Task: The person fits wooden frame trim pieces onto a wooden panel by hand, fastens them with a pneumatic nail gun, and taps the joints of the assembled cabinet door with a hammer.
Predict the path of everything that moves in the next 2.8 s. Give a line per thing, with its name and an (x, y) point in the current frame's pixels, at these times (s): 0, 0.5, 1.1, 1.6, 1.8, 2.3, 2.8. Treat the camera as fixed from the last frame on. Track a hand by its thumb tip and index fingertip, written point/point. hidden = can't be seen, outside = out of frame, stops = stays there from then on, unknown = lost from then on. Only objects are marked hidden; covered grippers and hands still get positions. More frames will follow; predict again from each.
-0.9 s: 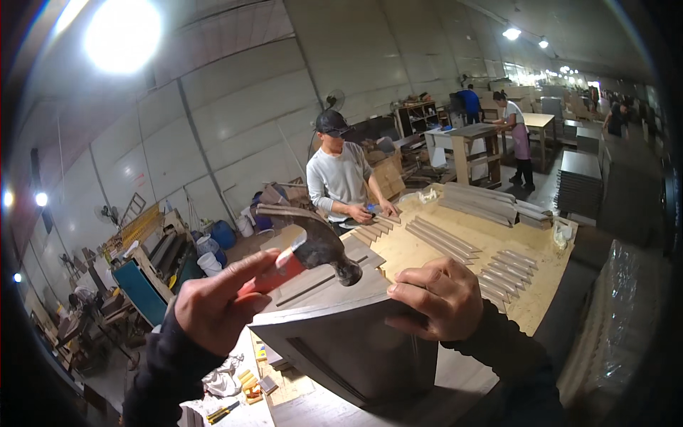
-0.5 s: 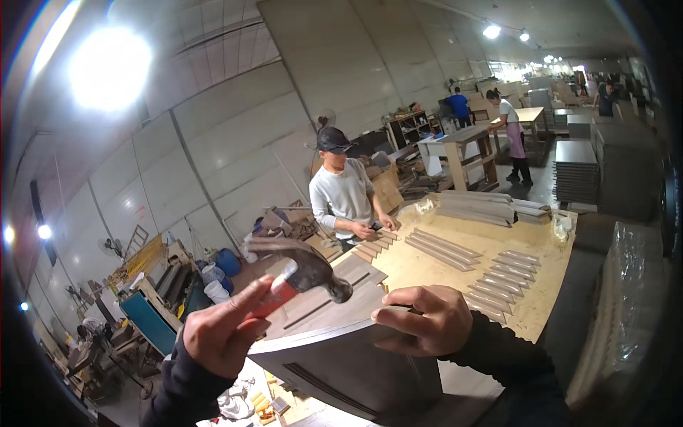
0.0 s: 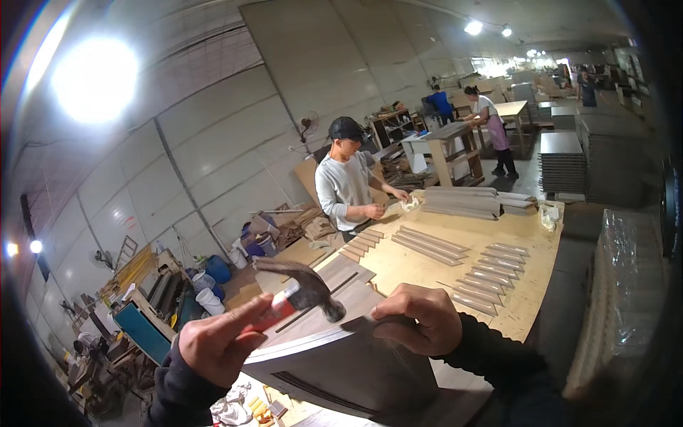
claw hammer with red handle: (288, 302) (293, 277) (301, 252) (327, 269) (306, 232) (333, 262) (246, 292)
grey-brown wooden cabinet door: (350, 369) (354, 367) (349, 354) (352, 355) (351, 353) (355, 354) (358, 350)
left hand: (261, 337)/(264, 298) (270, 327)/(269, 285) (274, 302)/(273, 259) (286, 307)/(295, 266) (282, 290)/(286, 245) (295, 300)/(304, 262) (223, 322)/(226, 289)
right hand: (380, 335)/(382, 312) (375, 326)/(383, 303) (369, 325)/(376, 295) (366, 326)/(377, 298) (367, 323)/(378, 297) (366, 325)/(378, 298) (358, 320)/(359, 266)

